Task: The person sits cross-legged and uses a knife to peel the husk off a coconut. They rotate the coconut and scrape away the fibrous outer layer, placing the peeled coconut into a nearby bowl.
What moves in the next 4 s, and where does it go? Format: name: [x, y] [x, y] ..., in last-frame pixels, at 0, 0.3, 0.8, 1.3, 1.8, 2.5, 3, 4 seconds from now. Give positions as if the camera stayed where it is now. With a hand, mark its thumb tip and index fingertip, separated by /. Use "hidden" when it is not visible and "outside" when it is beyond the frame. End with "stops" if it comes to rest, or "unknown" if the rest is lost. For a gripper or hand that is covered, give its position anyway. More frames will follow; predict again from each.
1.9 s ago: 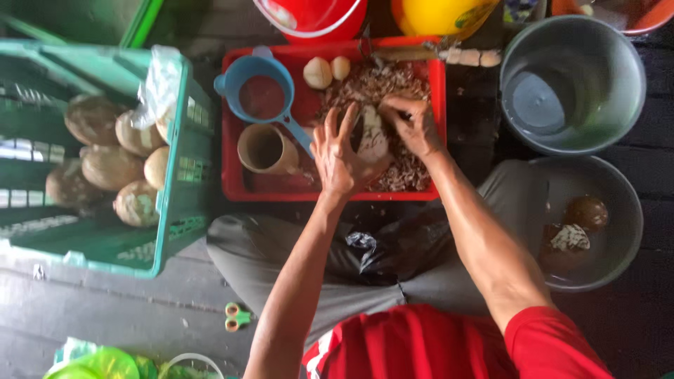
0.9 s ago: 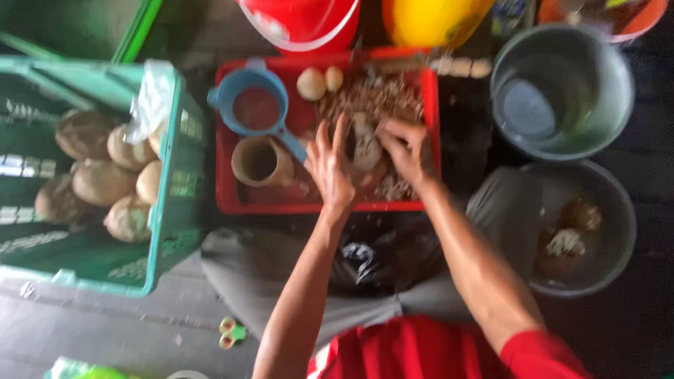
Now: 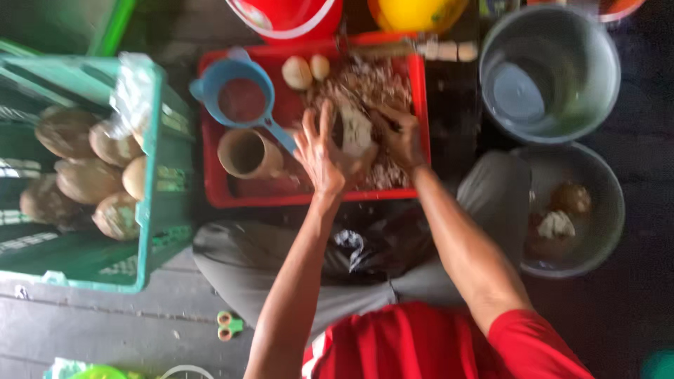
partly peeled coconut: [353, 139] [345, 140] [347, 134] [344, 126] [345, 130] [345, 124] [346, 132] [346, 125]
small peeling knife: [371, 112] [378, 115] [376, 110] [356, 92] [359, 101] [371, 104] [371, 112] [375, 100]
right hand: [372, 121]/[368, 117] [387, 128]/[383, 122] [382, 122]/[378, 121] [353, 110]/[359, 111] [355, 117]/[357, 117] [371, 124]/[372, 125] [367, 124]/[367, 119] [377, 110]/[373, 104]

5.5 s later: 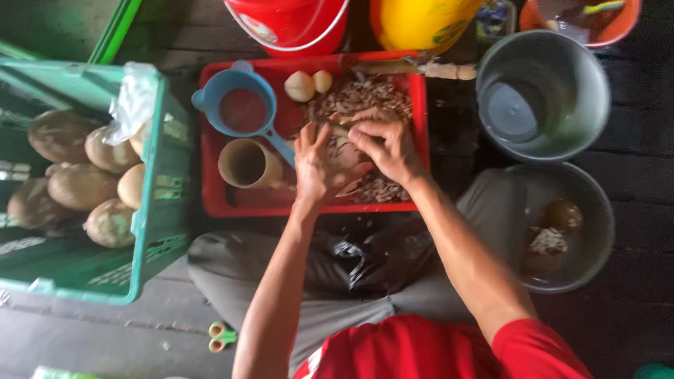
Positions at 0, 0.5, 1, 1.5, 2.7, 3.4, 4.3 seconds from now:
partly peeled coconut: [343, 154] [355, 147] [357, 148] [349, 150] [364, 150] [368, 136] [368, 135]
small peeling knife: [350, 125] [383, 123] [376, 124] hidden [406, 110] [389, 105] [372, 95]
left hand: [373, 161]/[341, 108] [374, 170]/[347, 106] [376, 159]/[350, 103] [376, 161]/[349, 103] [368, 185]/[364, 116] [378, 156]/[347, 102] [382, 161]/[347, 101]
right hand: [365, 128]/[367, 129] [394, 131]/[395, 125] [374, 126]/[375, 125] [364, 117]/[368, 116] [409, 120]/[404, 120] [386, 122]/[383, 119] [376, 109]/[377, 109]

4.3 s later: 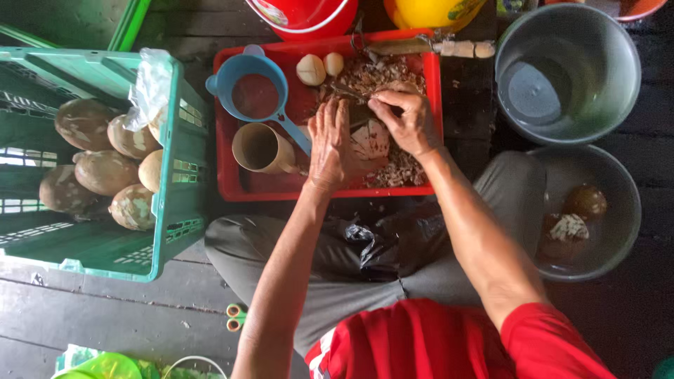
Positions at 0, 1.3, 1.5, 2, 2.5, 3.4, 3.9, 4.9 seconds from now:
partly peeled coconut: [362, 137] [363, 151] [358, 156] [357, 152] [364, 143] [365, 144] [356, 155] [356, 150]
small peeling knife: [364, 98] [364, 124] [364, 128] [380, 115] [395, 104] [383, 112] [380, 129] [384, 112]
left hand: [377, 162]/[341, 104] [359, 151]/[341, 106] [347, 149]/[339, 104] [349, 160]/[335, 114] [361, 167]/[338, 113] [378, 162]/[347, 100] [375, 162]/[348, 105] [369, 179]/[308, 145]
right hand: [369, 111]/[370, 111] [373, 117]/[374, 114] [381, 124]/[380, 125] [379, 125]/[378, 119] [399, 123]/[394, 121] [386, 124]/[381, 120] [384, 135]/[384, 126] [383, 130]/[383, 124]

